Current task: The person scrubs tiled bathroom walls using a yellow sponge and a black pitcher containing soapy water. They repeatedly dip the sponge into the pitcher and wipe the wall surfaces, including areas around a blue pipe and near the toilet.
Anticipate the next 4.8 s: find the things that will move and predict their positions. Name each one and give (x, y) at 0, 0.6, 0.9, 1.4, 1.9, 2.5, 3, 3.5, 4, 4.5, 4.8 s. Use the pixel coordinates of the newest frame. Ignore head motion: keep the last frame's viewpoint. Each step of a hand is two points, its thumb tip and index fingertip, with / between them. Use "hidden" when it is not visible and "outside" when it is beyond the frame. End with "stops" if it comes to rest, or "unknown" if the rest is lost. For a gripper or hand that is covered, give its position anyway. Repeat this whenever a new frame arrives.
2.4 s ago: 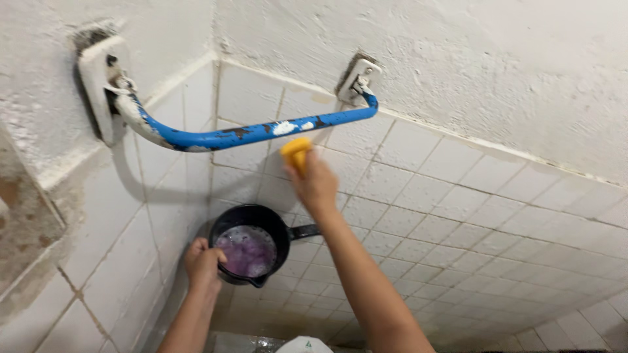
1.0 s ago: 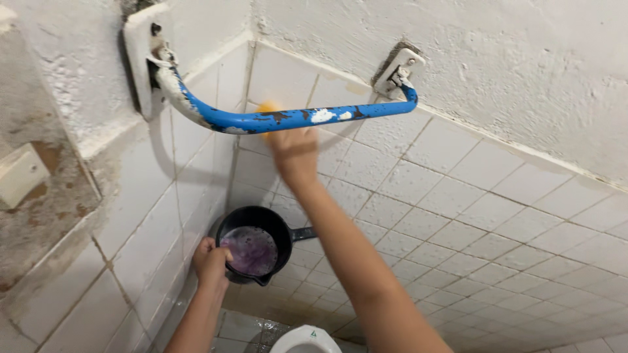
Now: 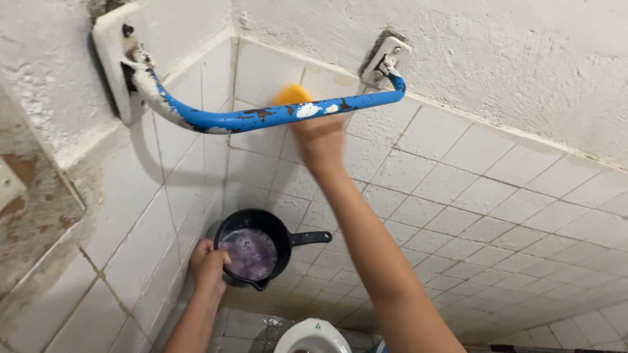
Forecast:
yellow scrub brush: (294, 100) (366, 175) (358, 182) (321, 209) (302, 207) (309, 245) (318, 309) (326, 317) (332, 291) (319, 300) (320, 305)
black pitcher with long handle: (252, 248) (266, 247) (262, 263) (260, 277) (249, 275) (274, 282) (305, 313) (314, 310) (311, 296) (314, 311) (317, 322)
left hand: (225, 257)/(214, 253) (238, 255)/(228, 251) (235, 273)/(225, 270) (233, 291)/(225, 290) (224, 289)/(214, 287) (248, 288)/(240, 282) (286, 310)/(283, 301) (295, 290)/(294, 288) (301, 278)/(298, 275) (304, 291)/(300, 285) (302, 297)/(300, 291)
right hand: (295, 118)/(299, 119) (359, 184)/(371, 184) (354, 192)/(360, 193) (320, 218)/(317, 213) (304, 215)/(305, 214) (308, 255)/(315, 240) (320, 311)/(317, 303) (328, 319)/(334, 309) (335, 298)/(343, 288) (319, 313)/(331, 293) (319, 316)/(330, 298)

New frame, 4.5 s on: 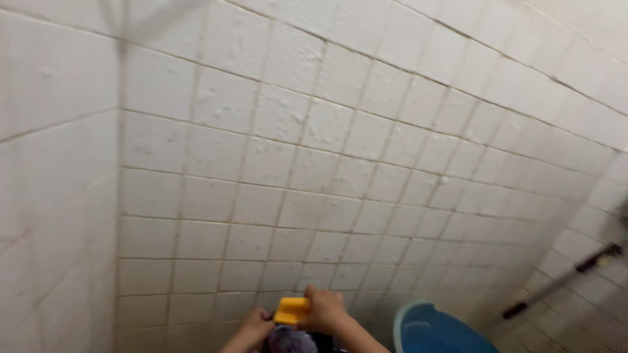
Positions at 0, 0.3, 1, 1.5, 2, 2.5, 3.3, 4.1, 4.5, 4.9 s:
yellow scrub brush: (293, 312) (296, 318) (309, 110) (285, 90) (313, 125) (304, 237) (340, 324) (313, 332) (303, 296) (278, 148)
black pitcher with long handle: (292, 340) outside (323, 343) (323, 343) (323, 343) (323, 343) outside (319, 345) (303, 327) (303, 327)
left hand: (275, 321)/(270, 317) (274, 330)/(270, 325) (225, 162)/(199, 119) (218, 143)/(192, 99) (227, 194)/(217, 153) (305, 337)/(315, 321) outside (296, 341)/(279, 340) (255, 294)/(254, 270) (226, 238)/(208, 193)
right hand: (297, 329)/(308, 298) (298, 334)/(308, 305) (303, 130)/(326, 113) (286, 113)/(303, 90) (310, 127)/(322, 116) (308, 250)/(318, 235) (342, 349)/(351, 325) (323, 343)/(321, 326) (305, 311)/(314, 292) (271, 169)/(287, 162)

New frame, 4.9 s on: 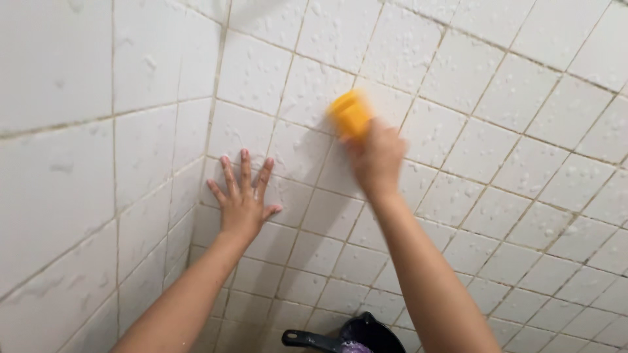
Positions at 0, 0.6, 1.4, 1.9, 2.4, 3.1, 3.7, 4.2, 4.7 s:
yellow scrub brush: (352, 118) (325, 95) (354, 83) (327, 38) (276, 28) (245, 71) (340, 74) (350, 150) (345, 191)
left hand: (280, 210)/(269, 159) (279, 205)/(268, 157) (272, 209)/(251, 154) (266, 197)/(245, 150) (250, 196)/(239, 157) (245, 208)/(241, 175) (222, 194)/(231, 168) (245, 196)/(244, 155) (247, 195)/(246, 155)
right hand: (341, 142)/(360, 136) (330, 117)/(342, 100) (355, 108)/(370, 87) (318, 65)/(336, 44) (276, 57)/(287, 41) (258, 83)/(262, 71) (338, 92)/(346, 87) (354, 168)/(361, 160) (345, 207)/(352, 204)

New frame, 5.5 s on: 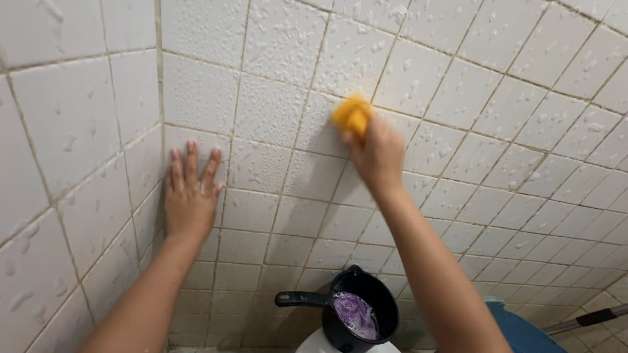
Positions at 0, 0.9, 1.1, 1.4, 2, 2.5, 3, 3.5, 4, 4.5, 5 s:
yellow scrub brush: (355, 119) (229, 182) (208, 108) (196, 206) (221, 176) (315, 112) (313, 180) (299, 229) (247, 222) (259, 244) (198, 264)
left hand: (222, 187)/(217, 152) (215, 258)/(223, 216) (230, 261)/(216, 222) (233, 254)/(204, 225) (236, 264)/(200, 233) (231, 264)/(202, 230) (235, 268)/(205, 232) (224, 276)/(206, 234) (218, 285)/(208, 240) (220, 272)/(220, 241) (187, 274)/(190, 259)
right hand: (351, 140)/(363, 124) (233, 186)/(229, 179) (219, 130)/(217, 122) (195, 214)/(191, 206) (236, 185)/(237, 179) (315, 136)/(326, 130) (323, 190)/(324, 188) (297, 241)/(295, 237) (250, 230)/(248, 226) (264, 248)/(265, 244) (205, 281)/(202, 260)

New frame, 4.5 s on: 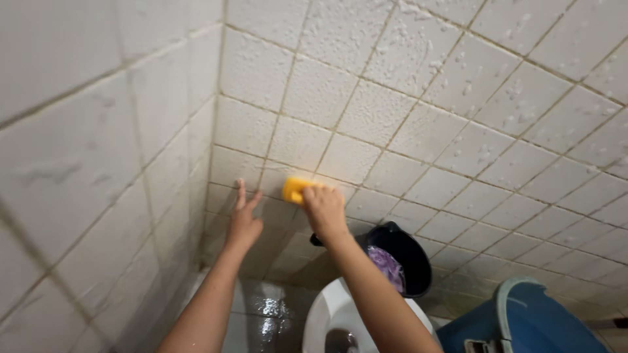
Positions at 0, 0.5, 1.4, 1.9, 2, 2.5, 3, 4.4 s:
yellow scrub brush: (301, 192) (243, 201) (215, 182) (241, 218) (255, 208) (340, 203) (361, 261) (322, 215)
black pitcher with long handle: (394, 261) (394, 261) (394, 261) (394, 261) (394, 261) (394, 261) (388, 275) (274, 303)
left hand: (257, 212)/(261, 183) (228, 208)/(231, 195) (200, 213)/(202, 215) (203, 210)/(202, 203) (206, 208)/(203, 197) (290, 219)/(278, 196) (328, 260)/(327, 255) (222, 337)/(220, 333)
right hand: (306, 197)/(308, 193) (253, 217)/(254, 197) (235, 193)/(228, 185) (248, 224)/(248, 218) (261, 227)/(264, 220) (338, 226)/(352, 216) (366, 275)/(372, 258) (334, 225)/(333, 223)

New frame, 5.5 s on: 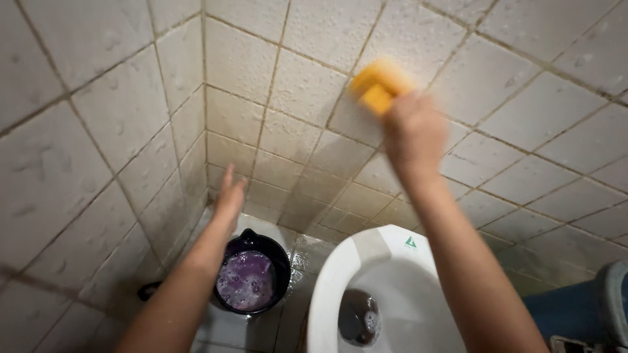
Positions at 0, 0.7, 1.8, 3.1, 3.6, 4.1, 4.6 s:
yellow scrub brush: (382, 88) (358, 86) (256, 160) (302, 139) (332, 137) (351, 120) (352, 154)
black pitcher with long handle: (251, 273) (251, 273) (246, 300) (288, 273) stops
left hand: (244, 180)/(233, 166) (233, 169)/(233, 156) (225, 279)/(231, 264) (309, 153)/(293, 139) (330, 147)/(313, 123) (346, 138)/(338, 134) (360, 169)/(362, 164)
right hand: (386, 121)/(394, 119) (357, 120)/(363, 121) (273, 173)/(277, 168) (299, 203)/(304, 187) (300, 208)/(306, 199) (292, 217)/(297, 211) (282, 228)/(288, 221)

